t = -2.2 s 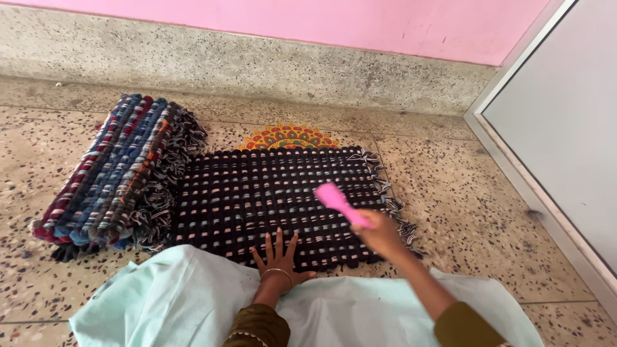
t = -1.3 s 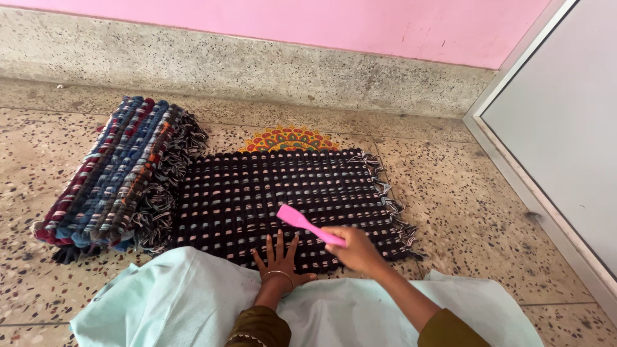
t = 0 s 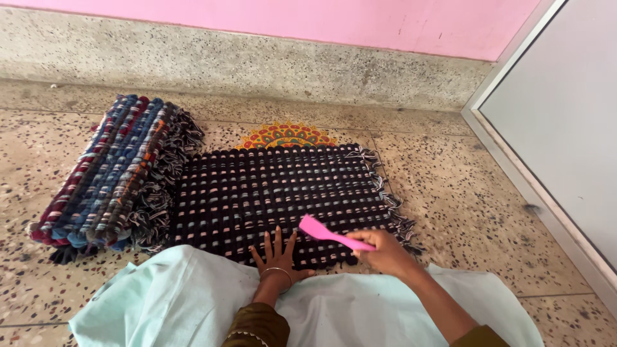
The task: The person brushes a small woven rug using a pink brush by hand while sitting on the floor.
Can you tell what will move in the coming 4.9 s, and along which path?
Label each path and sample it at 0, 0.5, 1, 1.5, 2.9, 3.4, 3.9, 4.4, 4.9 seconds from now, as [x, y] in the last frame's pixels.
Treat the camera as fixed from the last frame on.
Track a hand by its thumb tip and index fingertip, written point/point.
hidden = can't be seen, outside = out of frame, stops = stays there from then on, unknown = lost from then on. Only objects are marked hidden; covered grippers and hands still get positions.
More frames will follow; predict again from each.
pink brush: [335, 236] [395, 211] [405, 226] [371, 250] [457, 235] [358, 251] [388, 221] [402, 224] [449, 226]
black woven rug with white dots: [280, 202] [280, 202] [280, 202] [280, 202] [280, 202] [280, 202] [280, 202] [293, 205] [349, 208]
left hand: [316, 275]/[295, 233] [317, 275]/[296, 233] [316, 276]/[295, 235] [317, 275]/[295, 232] [317, 276]/[295, 234] [318, 276]/[296, 234] [317, 278]/[295, 236] [279, 243]/[263, 232] [291, 251]/[272, 233]
right hand: [360, 250]/[353, 235] [402, 233]/[397, 222] [422, 240]/[415, 231] [398, 264]/[386, 251] [469, 249]/[460, 239] [386, 263]/[375, 249] [401, 242]/[397, 229] [411, 244]/[411, 229] [451, 243]/[456, 232]

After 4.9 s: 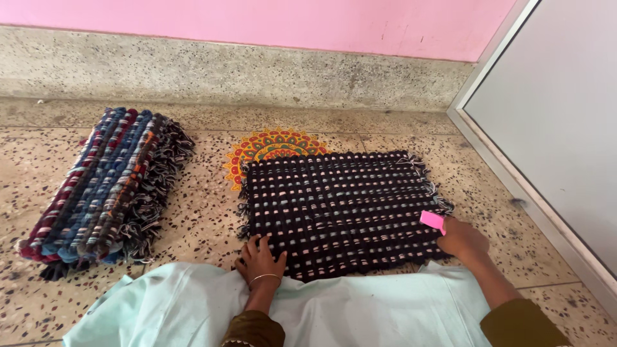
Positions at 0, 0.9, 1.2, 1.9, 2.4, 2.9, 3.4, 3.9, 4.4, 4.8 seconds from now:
pink brush: [439, 224] [392, 213] [311, 239] [323, 236] [324, 237] [374, 205] [309, 235] [346, 220] [374, 213] [324, 223]
right hand: [442, 240]/[446, 229] [390, 219]/[390, 221] [331, 257]/[327, 249] [351, 244]/[342, 235] [346, 254]/[337, 245] [381, 213]/[377, 207] [328, 250]/[315, 236] [355, 231]/[349, 224] [365, 225]/[366, 214] [339, 239]/[332, 228]

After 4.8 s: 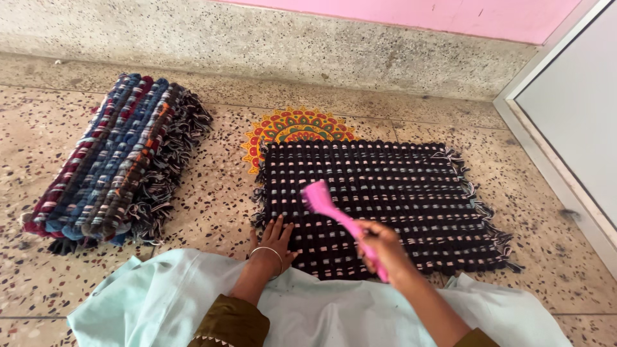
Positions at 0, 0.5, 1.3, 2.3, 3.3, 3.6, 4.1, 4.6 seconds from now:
pink brush: [346, 222] [325, 237] [347, 219] [374, 215] [337, 223] [386, 215] [392, 206] [333, 236]
right hand: [362, 241]/[354, 228] [343, 257]/[337, 244] [362, 235]/[355, 223] [374, 231]/[373, 216] [354, 235]/[346, 224] [375, 227]/[389, 217] [382, 223]/[390, 208] [340, 257]/[339, 236]

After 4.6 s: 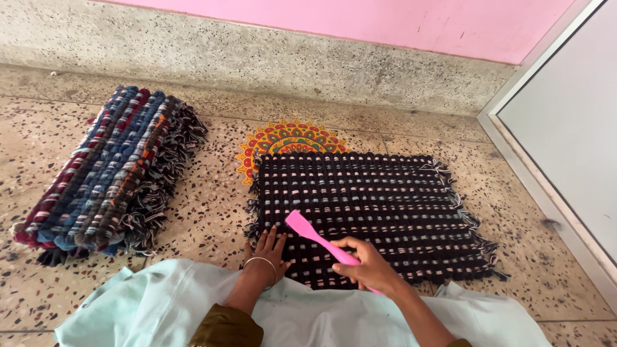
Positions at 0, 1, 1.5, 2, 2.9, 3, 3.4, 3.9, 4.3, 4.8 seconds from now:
pink brush: [328, 246] [385, 221] [319, 243] [386, 217] [391, 219] [356, 225] [383, 218] [312, 245] [306, 251] [347, 237]
right hand: [335, 266]/[334, 246] [373, 234]/[387, 222] [332, 274]/[328, 245] [378, 232]/[387, 218] [374, 238]/[386, 223] [353, 253]/[360, 231] [370, 239]/[380, 223] [325, 268]/[323, 242] [320, 274]/[314, 252] [349, 258]/[348, 240]

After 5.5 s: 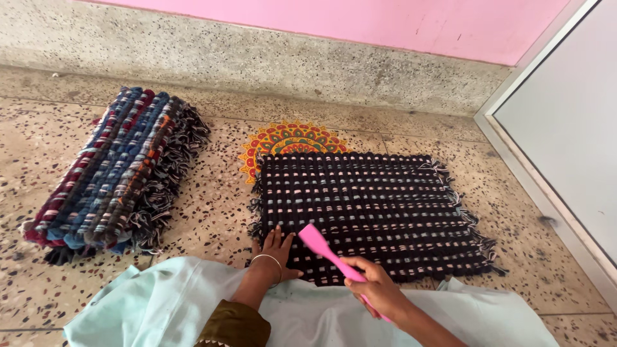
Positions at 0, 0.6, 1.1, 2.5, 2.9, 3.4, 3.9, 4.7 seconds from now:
pink brush: [339, 263] [400, 237] [396, 223] [307, 235] [350, 226] [340, 215] [355, 225] [404, 234]
black woven rug with white dots: [357, 214] [356, 212] [354, 196] stops
left hand: [300, 276]/[291, 232] [284, 291]/[289, 233] [285, 285]/[288, 231] [271, 217]/[266, 209] [272, 220]/[267, 211] [270, 217]/[266, 211] [278, 223]/[276, 219] [281, 251]/[268, 227]
right hand: [353, 278]/[346, 260] [401, 247]/[397, 237] [400, 234]/[395, 223] [322, 252]/[315, 240] [348, 236]/[346, 228] [337, 228]/[335, 218] [352, 242]/[349, 231] [412, 245]/[406, 240]

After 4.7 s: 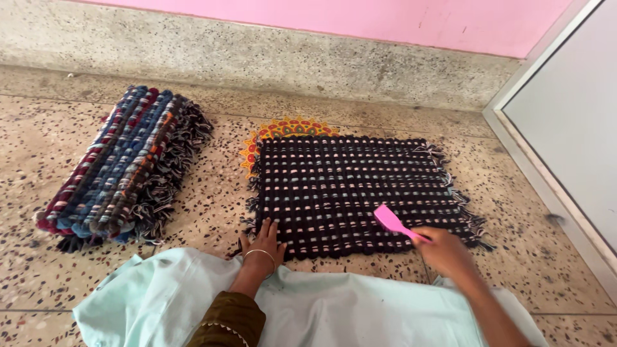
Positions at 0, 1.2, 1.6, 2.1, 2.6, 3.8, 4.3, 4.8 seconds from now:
pink brush: [405, 230] [393, 245] [325, 246] [406, 227] [412, 228] [337, 223] [344, 235] [422, 222]
black woven rug with white dots: [354, 193] [329, 203] stops
left hand: [284, 245]/[272, 221] [257, 258]/[241, 234] [271, 249]/[268, 223] [294, 260]/[281, 227] stops
right hand: [413, 242]/[408, 237] [410, 257]/[403, 249] [339, 261]/[335, 248] [402, 239]/[404, 231] [414, 239]/[412, 235] [357, 237]/[353, 228] [365, 250]/[363, 237] [417, 236]/[419, 230]

